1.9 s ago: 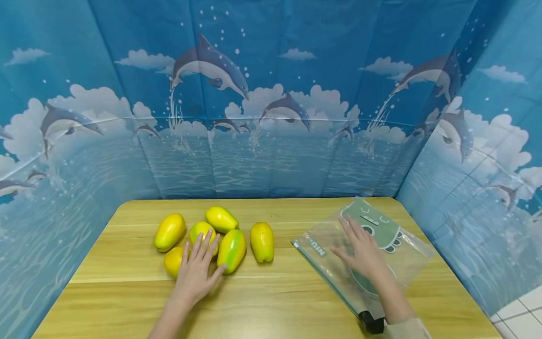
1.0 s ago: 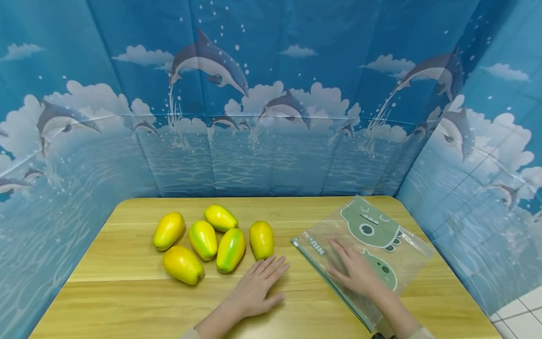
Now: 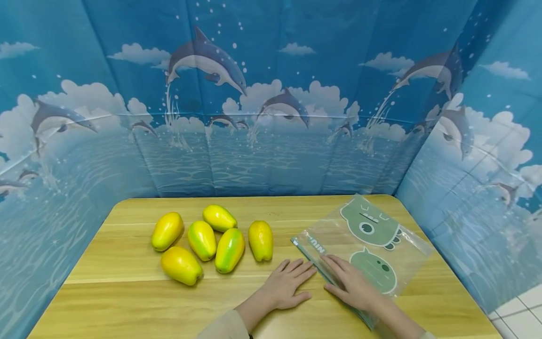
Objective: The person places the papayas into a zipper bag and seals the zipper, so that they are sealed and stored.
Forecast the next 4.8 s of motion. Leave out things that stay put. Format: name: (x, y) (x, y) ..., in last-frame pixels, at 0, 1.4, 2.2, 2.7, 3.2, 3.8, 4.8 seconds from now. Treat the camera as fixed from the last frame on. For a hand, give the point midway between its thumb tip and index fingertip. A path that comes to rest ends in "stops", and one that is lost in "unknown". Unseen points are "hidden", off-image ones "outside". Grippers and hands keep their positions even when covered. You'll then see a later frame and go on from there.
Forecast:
clear zipper bag with green dinosaur print: (362, 256) (362, 254) (362, 252) (361, 252) (359, 249) (356, 246) (355, 244)
right hand: (331, 269) (339, 282) (348, 288) (352, 285) (349, 281) (346, 282) (352, 274)

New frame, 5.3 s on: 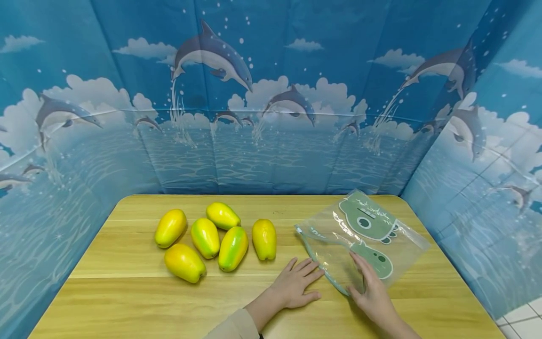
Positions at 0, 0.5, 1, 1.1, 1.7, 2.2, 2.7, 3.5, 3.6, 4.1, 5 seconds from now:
yellow papaya: (185, 264) (185, 264) (185, 264) (185, 264) (185, 264) (184, 262) (180, 262) (174, 264) (173, 264) (172, 264) (180, 254)
left hand: (332, 282) (323, 273) (292, 256) (283, 253) (223, 250) (205, 260) (198, 265) (184, 269) (183, 269) (181, 270) (186, 263)

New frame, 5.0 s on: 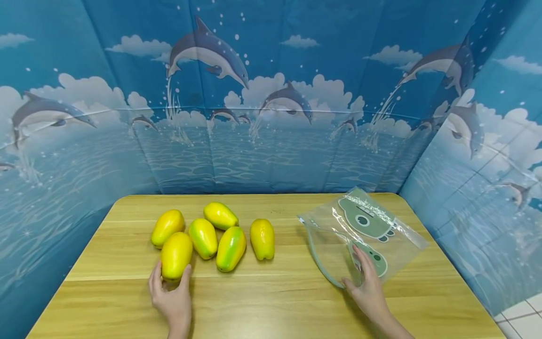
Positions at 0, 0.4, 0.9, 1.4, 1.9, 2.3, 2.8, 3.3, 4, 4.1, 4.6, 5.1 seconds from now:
yellow papaya: (176, 254) (195, 246) (231, 240) (273, 246) (297, 250) (311, 253) (321, 253) (325, 251) (330, 244) (330, 244) (332, 244) (336, 245)
left hand: (183, 263) (202, 255) (236, 249) (277, 253) (301, 256) (314, 259) (324, 256) (329, 253) (334, 247) stops

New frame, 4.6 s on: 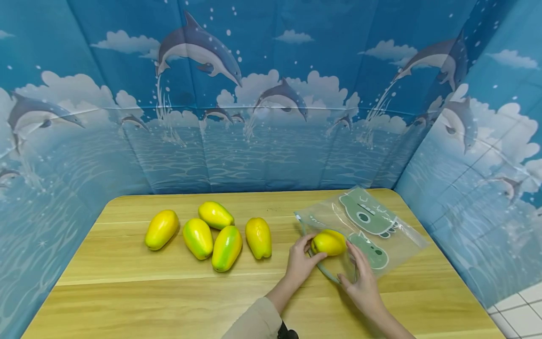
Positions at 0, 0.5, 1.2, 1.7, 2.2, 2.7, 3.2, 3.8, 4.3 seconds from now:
left hand: (330, 243) (333, 245) (335, 243) (338, 242) (336, 241) (335, 242) (323, 242) (286, 231) (232, 225)

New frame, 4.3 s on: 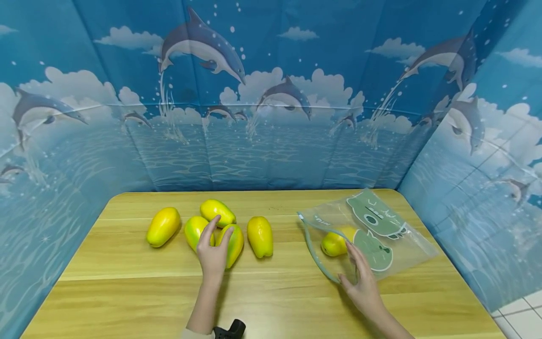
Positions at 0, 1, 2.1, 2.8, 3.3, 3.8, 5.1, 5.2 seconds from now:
yellow papaya: (163, 227) (163, 227) (164, 227) (165, 226) (163, 226) (167, 220) (245, 218) (252, 220)
left hand: (234, 224) (163, 234) (166, 237) (167, 235) (165, 235) (170, 230) (244, 227) (251, 229)

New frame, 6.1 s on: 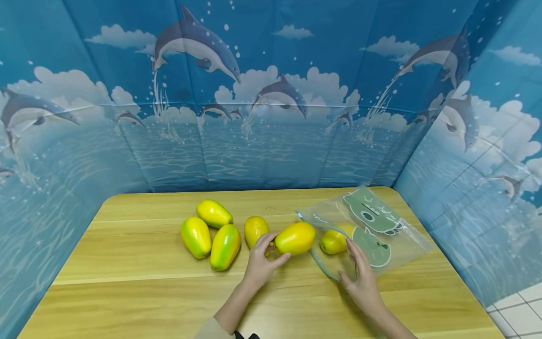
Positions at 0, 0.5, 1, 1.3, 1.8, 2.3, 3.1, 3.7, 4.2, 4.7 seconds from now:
yellow papaya: (296, 238) (305, 242) (313, 244) (318, 244) (326, 246) (329, 243) (334, 240) stops
left hand: (294, 244) (305, 245) (313, 245) (318, 246) (326, 248) (330, 245) (335, 243) stops

